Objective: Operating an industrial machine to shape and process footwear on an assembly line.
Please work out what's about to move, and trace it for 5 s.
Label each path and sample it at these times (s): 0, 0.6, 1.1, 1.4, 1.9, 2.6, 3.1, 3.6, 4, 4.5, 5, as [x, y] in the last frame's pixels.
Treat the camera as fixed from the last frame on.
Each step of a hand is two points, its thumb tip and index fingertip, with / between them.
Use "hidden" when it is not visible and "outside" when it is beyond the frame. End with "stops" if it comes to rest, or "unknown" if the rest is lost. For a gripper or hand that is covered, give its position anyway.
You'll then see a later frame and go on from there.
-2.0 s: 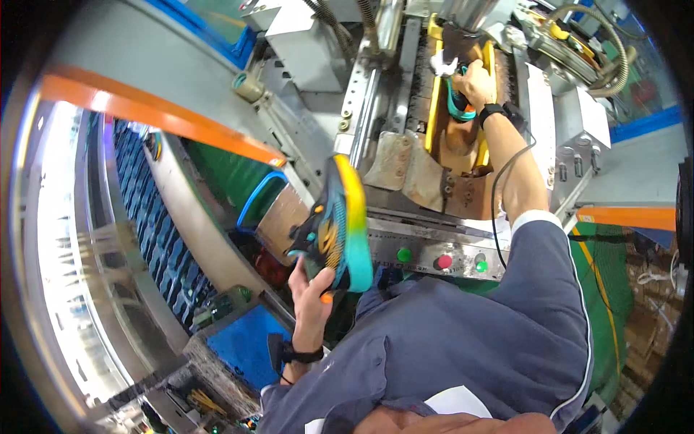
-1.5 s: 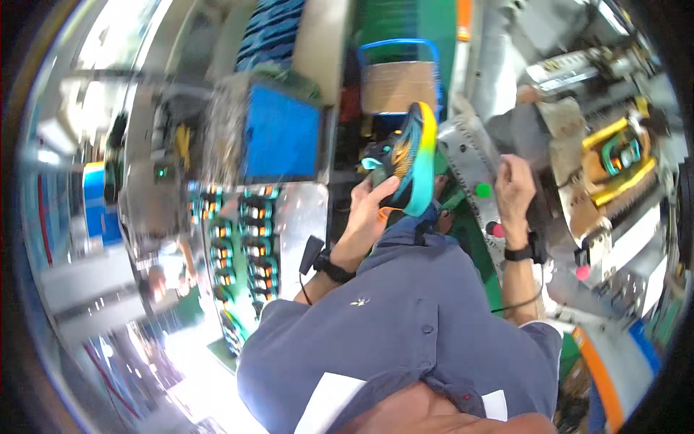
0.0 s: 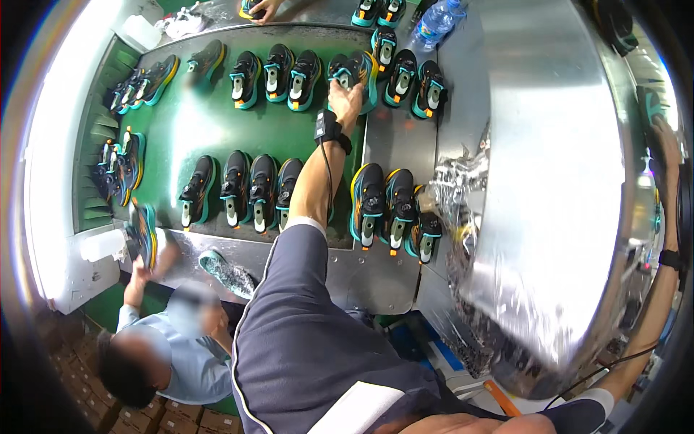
black sneaker with yellow-teal sole: outside outside outside outside outside outside outside [423, 422] [393, 381] [343, 195] [347, 176]
black sneaker with yellow-teal sole: [651, 109] [657, 178] [563, 429] outside outside outside outside outside stops
left hand: [362, 86]/[347, 83] [362, 157]/[347, 135] [491, 379]/[496, 370] outside outside outside outside/[456, 428] [414, 416]/[416, 405] [387, 378]/[384, 370] [343, 210]/[332, 197] [349, 203]/[337, 178]
right hand: [665, 153]/[663, 119] [664, 191]/[671, 168] unknown

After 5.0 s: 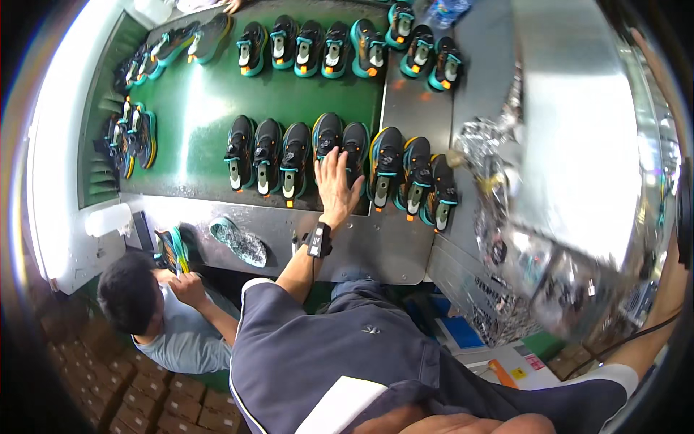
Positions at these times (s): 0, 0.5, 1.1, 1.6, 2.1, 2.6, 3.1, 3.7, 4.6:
black sneaker with yellow-teal sole: [427, 431] [427, 431] [427, 431] [427, 431] [427, 431] [412, 429] [455, 416] [433, 387] [370, 162]
black sneaker with yellow-teal sole: hidden [642, 61] [601, 380] outside outside outside [411, 429] outside outside
left hand: [357, 178]/[343, 152] [362, 171]/[359, 149] [485, 355]/[491, 348] [452, 431]/[455, 428] outside [409, 429]/[413, 426] [454, 419]/[458, 410] [425, 387]/[426, 379] [369, 172]/[360, 163]

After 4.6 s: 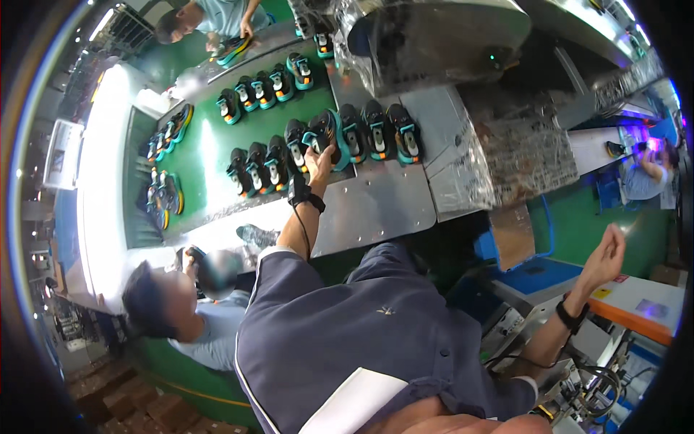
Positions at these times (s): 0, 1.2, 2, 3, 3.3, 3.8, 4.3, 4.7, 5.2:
black sneaker with yellow-teal sole: [329, 139] [330, 144] hidden hidden hidden hidden [407, 162] stops
left hand: [332, 148]/[326, 147] [327, 145]/[308, 132] unknown
right hand: [608, 232]/[611, 228] [562, 147]/[559, 155] [543, 130]/[541, 133] [547, 130]/[545, 138] [544, 132]/[543, 139] [549, 131]/[548, 139] stops

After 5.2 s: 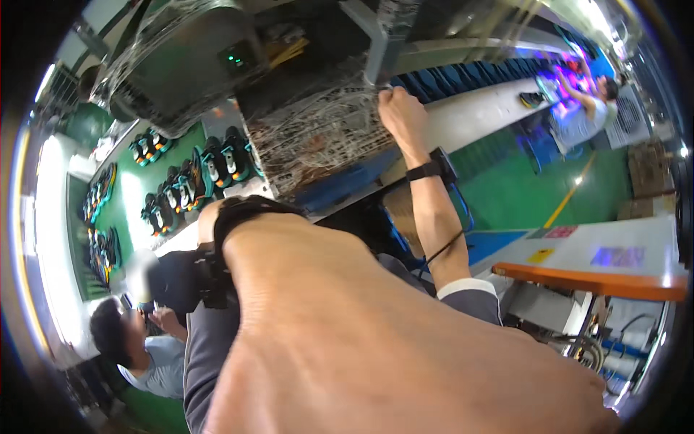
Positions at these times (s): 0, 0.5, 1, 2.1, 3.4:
left hand: outside/[538, 375] [500, 425]/[534, 364] [510, 399]/[530, 347] [574, 426]/[587, 325] outside/[548, 389]

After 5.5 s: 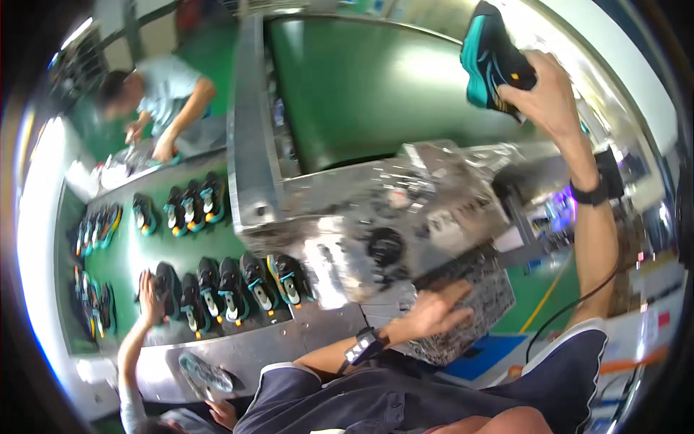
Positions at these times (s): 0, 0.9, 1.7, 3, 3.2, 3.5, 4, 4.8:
black sneaker with yellow-teal sole: outside outside outside [467, 424] [443, 420] [382, 394] [274, 249] [246, 199]
black sneaker with yellow-teal sole: [493, 63] outside outside outside stops
black sneaker with yellow-teal sole: hidden hidden hidden hidden hidden hidden [539, 127] [398, 91]
left hand: [466, 312]/[466, 284] outside/[519, 426] outside [452, 428]/[450, 414] [429, 423]/[419, 411] [373, 396]/[365, 385] [271, 254]/[268, 257] [269, 254]/[259, 246]
right hand: [505, 85]/[514, 64] outside outside [455, 422]/[458, 421] [450, 417]/[452, 414] [489, 395]/[493, 391] [546, 184]/[549, 159] [400, 96]/[398, 67]

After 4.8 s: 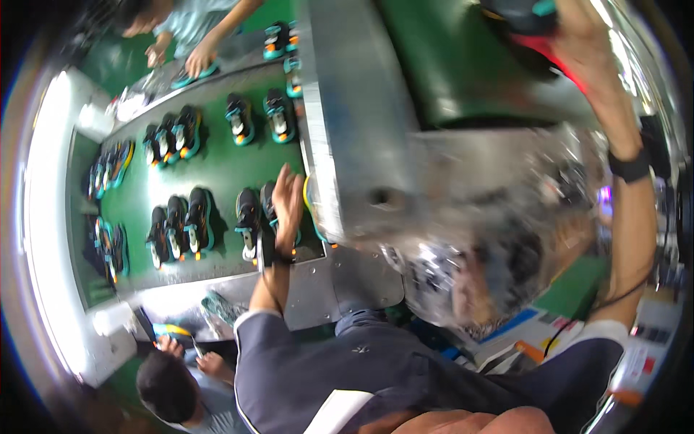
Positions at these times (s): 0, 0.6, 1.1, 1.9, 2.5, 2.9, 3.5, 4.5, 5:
black sneaker with yellow-teal sole: outside outside outside outside [499, 416] [481, 394] [389, 354] [297, 202] [297, 202]
black sneaker with yellow-teal sole: [526, 20] [588, 386] [491, 433] outside [462, 431] outside outside hidden hidden
left hand: [302, 180]/[291, 169] [523, 362]/[529, 341] outside/[493, 427] outside/[472, 428] [492, 414]/[497, 403] [463, 394]/[467, 385] [381, 350]/[375, 339] [301, 218]/[276, 201] [288, 224]/[265, 205]
right hand: [526, 26]/outside [619, 384]/[631, 366] outside outside outside [469, 426]/[473, 426] [444, 382]/[447, 380] unknown

